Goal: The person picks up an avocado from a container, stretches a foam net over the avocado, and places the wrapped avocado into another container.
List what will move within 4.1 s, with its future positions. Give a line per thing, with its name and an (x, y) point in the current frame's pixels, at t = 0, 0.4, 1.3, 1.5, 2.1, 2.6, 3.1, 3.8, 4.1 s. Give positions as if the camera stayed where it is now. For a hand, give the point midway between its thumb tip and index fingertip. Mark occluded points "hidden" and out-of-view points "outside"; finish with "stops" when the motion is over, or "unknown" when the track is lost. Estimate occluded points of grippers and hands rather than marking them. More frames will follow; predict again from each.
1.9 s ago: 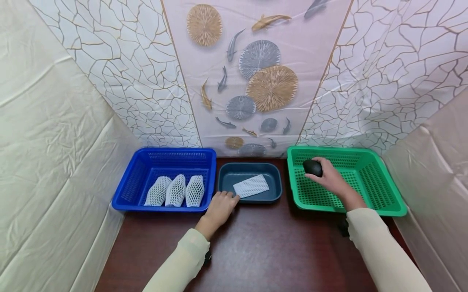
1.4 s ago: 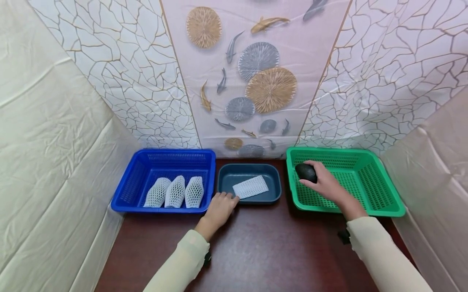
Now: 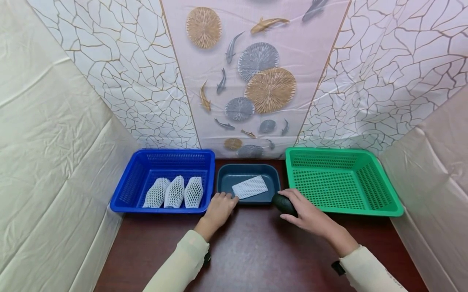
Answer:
dark green avocado: (284, 204) (276, 216) (270, 228) (270, 228) (270, 228) (271, 228) (273, 227) stops
left hand: (238, 202) (238, 201) (238, 201) (238, 201) (239, 201) (239, 201) (240, 197) (245, 189) (246, 189)
right hand: (283, 202) (276, 214) (272, 226) (271, 227) (270, 225) (271, 224) (272, 218) (280, 201) (281, 196)

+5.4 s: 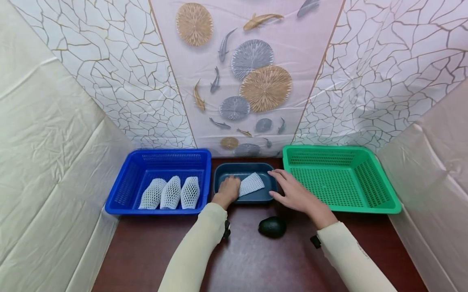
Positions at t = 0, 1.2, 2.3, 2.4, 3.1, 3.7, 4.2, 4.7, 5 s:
white foam net sleeve: (249, 184) (250, 178) (255, 185) (255, 186) (254, 188) (255, 190) stops
left hand: (242, 186) (243, 180) (248, 186) (248, 185) (248, 184) (254, 185) stops
right hand: (273, 181) (271, 175) (272, 178) (272, 181) (271, 186) (271, 186) (272, 188) (272, 193) (272, 195)

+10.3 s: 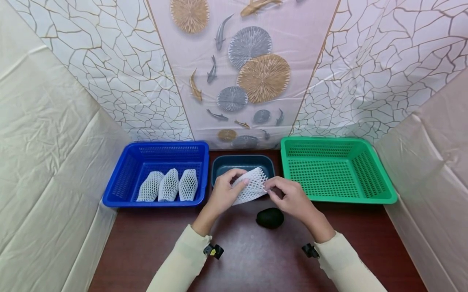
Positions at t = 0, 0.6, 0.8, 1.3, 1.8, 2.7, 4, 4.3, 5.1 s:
white foam net sleeve: (250, 186) (249, 185) (250, 186) (254, 185) (254, 187) (244, 185) (236, 190) stops
left hand: (253, 177) (251, 175) (252, 176) (261, 183) (265, 189) (249, 185) (239, 188) stops
right hand: (270, 190) (271, 193) (271, 191) (272, 188) (269, 191) (280, 192) (267, 217) (267, 216) (270, 213)

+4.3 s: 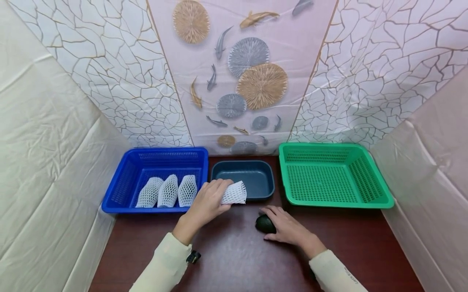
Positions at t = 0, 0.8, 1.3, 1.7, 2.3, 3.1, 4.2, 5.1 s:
dark green avocado: (266, 224) (268, 219) (271, 211) (273, 202) (270, 195) (266, 196) stops
white foam net sleeve: (234, 193) (233, 192) (234, 192) (236, 193) (241, 194) (247, 196) stops
left hand: (237, 192) (237, 191) (237, 190) (239, 191) (244, 191) (251, 194) (254, 194) (255, 195)
right hand: (266, 221) (269, 218) (271, 210) (273, 201) (270, 195) (265, 196) stops

